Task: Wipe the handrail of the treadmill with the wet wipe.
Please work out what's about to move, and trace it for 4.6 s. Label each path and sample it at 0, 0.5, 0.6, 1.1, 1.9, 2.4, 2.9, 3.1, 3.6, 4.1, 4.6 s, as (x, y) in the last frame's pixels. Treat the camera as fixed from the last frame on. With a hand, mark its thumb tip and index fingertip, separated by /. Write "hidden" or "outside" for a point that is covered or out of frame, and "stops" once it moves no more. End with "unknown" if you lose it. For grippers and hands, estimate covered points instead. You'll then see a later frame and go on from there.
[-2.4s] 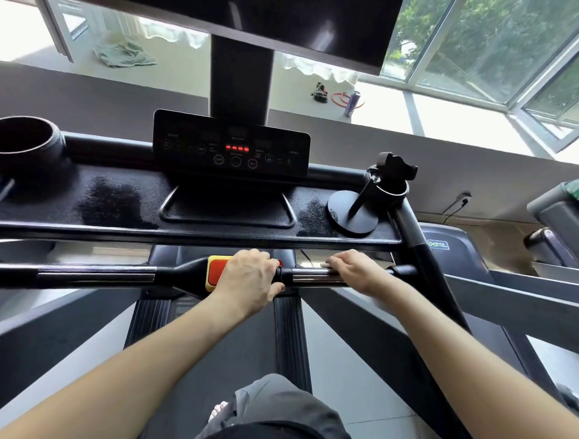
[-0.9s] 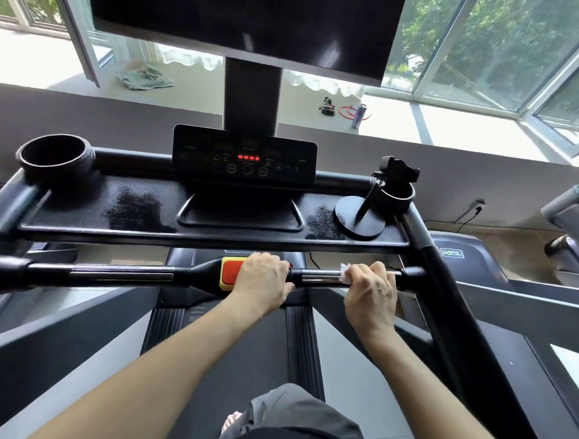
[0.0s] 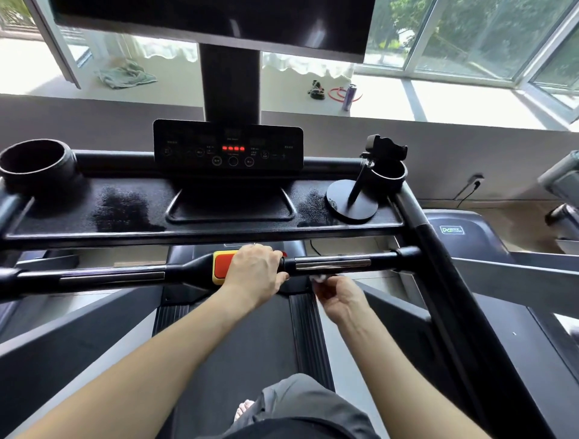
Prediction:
white wet wipe: (318, 279) (327, 278) (350, 277) (347, 276) (288, 279) (303, 273) (315, 256) (284, 256) (290, 269) (296, 282) (284, 255)
left hand: (290, 269)/(279, 256) (290, 268)/(281, 252) (290, 268)/(280, 253) (289, 271)/(278, 257) (276, 273)/(275, 259) (275, 271)/(278, 252) (277, 268)/(280, 247) (276, 270)/(278, 248) (280, 264)/(270, 245) stops
right hand: (318, 289)/(323, 276) (328, 285)/(331, 271) (346, 282)/(352, 271) (344, 281)/(352, 273) (284, 285)/(289, 274) (295, 277)/(311, 271) (320, 250)/(321, 257) (288, 253)/(290, 261) (296, 251)/(312, 260) (275, 247)/(284, 267) (289, 255)/(297, 268)

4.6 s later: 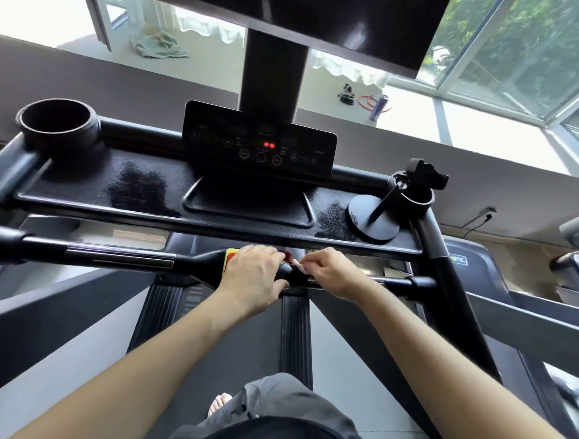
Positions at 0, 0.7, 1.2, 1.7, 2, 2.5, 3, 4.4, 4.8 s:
white wet wipe: (298, 264) (300, 265) (333, 288) (309, 294) (306, 294) (300, 293) (309, 293) (290, 263) (289, 293)
left hand: (292, 276)/(283, 252) (292, 277)/(282, 253) (291, 277)/(283, 253) (291, 278)/(283, 253) (291, 277)/(283, 252) (292, 277)/(285, 251) (292, 276)/(285, 248) (263, 298)/(257, 253) (273, 287)/(260, 245)
right hand: (303, 265)/(310, 281) (306, 271)/(303, 277) (332, 290)/(328, 297) (309, 295)/(314, 286) (311, 291)/(313, 279) (300, 301)/(302, 287) (305, 298)/(311, 289) (293, 266)/(293, 268) (297, 294)/(291, 296)

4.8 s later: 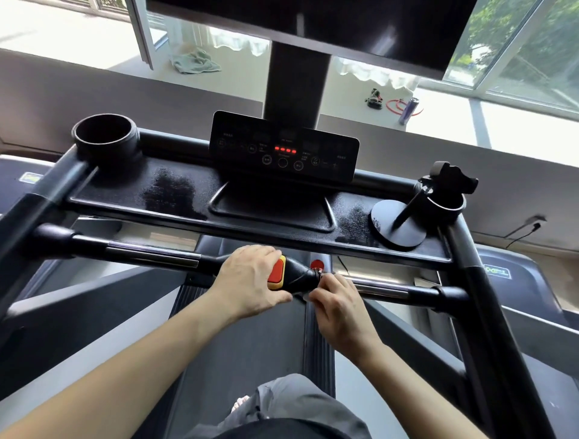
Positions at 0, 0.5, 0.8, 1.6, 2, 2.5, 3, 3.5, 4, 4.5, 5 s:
white wet wipe: (308, 297) (300, 255) (304, 272) (298, 261) (292, 270) (286, 265) (318, 295) (288, 281) (296, 272) (290, 252) (285, 251)
left hand: (291, 290)/(280, 248) (300, 276)/(278, 258) (303, 279)/(277, 262) (295, 286)/(276, 260) (287, 292)/(276, 249) (289, 293)/(275, 251) (286, 288)/(275, 252) (279, 272)/(275, 253) (278, 276)/(275, 251) (248, 289)/(229, 252) (245, 290)/(229, 252)
right hand: (315, 298)/(309, 300) (300, 251)/(304, 253) (312, 279)/(306, 278) (299, 264)/(299, 273) (293, 273)/(295, 281) (291, 272)/(292, 276) (321, 300)/(321, 301) (290, 288)/(291, 299) (299, 275)/(300, 279) (297, 253)/(293, 256) (293, 257)/(290, 264)

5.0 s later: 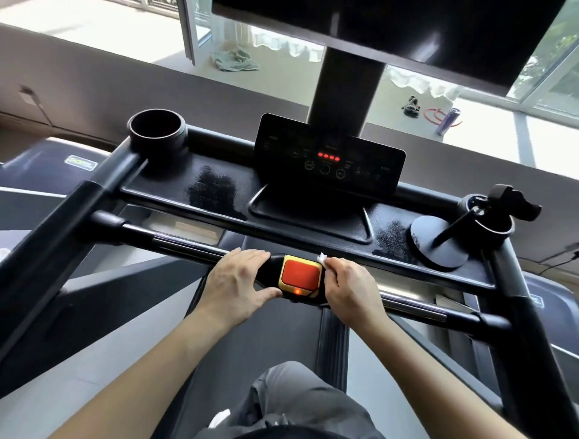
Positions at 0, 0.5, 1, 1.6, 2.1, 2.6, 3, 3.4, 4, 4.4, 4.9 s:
white wet wipe: (322, 259) (290, 252) (280, 258) (258, 267) (295, 274) (288, 276) (292, 278) (297, 279) (330, 292) (332, 286) (310, 290)
left hand: (279, 294)/(265, 254) (253, 296)/(235, 255) (246, 267)/(249, 255) (255, 262)/(256, 261) (291, 283)/(295, 273) (283, 275)/(289, 266) (290, 282)/(291, 274) (292, 287)/(292, 289) (325, 296)/(321, 297) (329, 298)/(330, 290) (308, 299)/(307, 295)
right hand: (330, 266)/(325, 273) (287, 283)/(287, 253) (283, 300)/(279, 268) (313, 270)/(301, 259) (347, 289)/(354, 283) (338, 294)/(351, 283) (324, 272)/(346, 281) (324, 293)/(342, 273) (357, 298)/(343, 276) (363, 289)/(348, 275) (363, 292)/(342, 280)

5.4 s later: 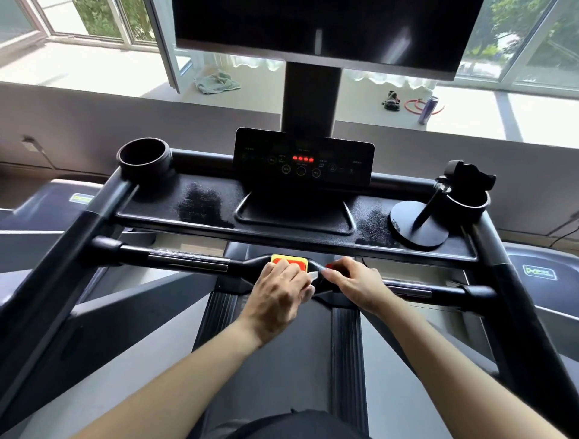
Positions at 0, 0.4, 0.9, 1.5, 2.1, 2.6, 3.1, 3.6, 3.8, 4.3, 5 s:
white wet wipe: (311, 277) (266, 279) (258, 264) (294, 261) (330, 272) (270, 256) (328, 270) (248, 262) (288, 258) (277, 257) (263, 256)
left hand: (309, 285)/(309, 280) (264, 275)/(264, 275) (254, 254)/(253, 261) (294, 245)/(287, 252) (332, 262)/(325, 269) (270, 247)/(261, 262) (326, 264)/(318, 270) (245, 252)/(244, 264) (289, 250)/(285, 258) (327, 281)/(321, 283) (262, 252)/(263, 258)
right hand: (324, 267)/(329, 268) (320, 264)/(330, 270) (313, 279)/(329, 272) (313, 281)/(330, 267) (316, 281)/(335, 277) (315, 281)/(332, 267) (315, 282)/(334, 274) (314, 280)/(331, 267) (314, 280)/(330, 267) (317, 286)/(336, 270) (317, 283)/(333, 269)

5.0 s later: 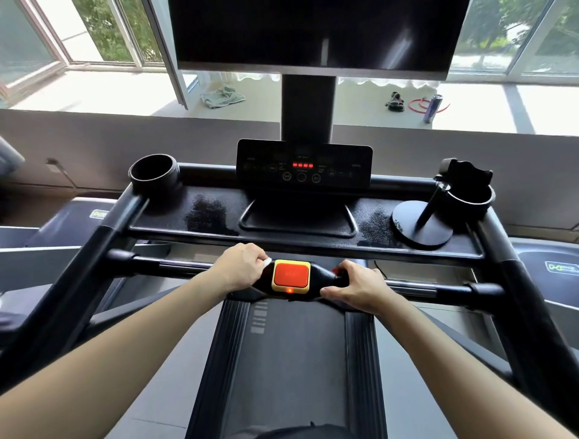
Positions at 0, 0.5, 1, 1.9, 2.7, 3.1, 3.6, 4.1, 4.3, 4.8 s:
white wet wipe: (267, 262) (270, 264) (244, 274) hidden (253, 293) (260, 288) (270, 286) (279, 284) (283, 283) (315, 287)
left hand: (266, 258)/(268, 264) (266, 261)/(263, 273) (245, 281)/(251, 276) (236, 281)/(240, 281) (234, 296)/(244, 289) (264, 291)/(264, 282) (292, 281)/(289, 279) (292, 286)/(291, 277) (292, 288)/(291, 276) (312, 286)/(309, 282)
right hand: (320, 286)/(336, 271) (321, 286)/(336, 270) (320, 284)/(335, 270) (322, 286)/(335, 272) (310, 292)/(320, 269) (314, 286)/(317, 268) (319, 287)/(319, 281) (327, 295)/(325, 273) (344, 296)/(348, 285) (344, 287)/(346, 282)

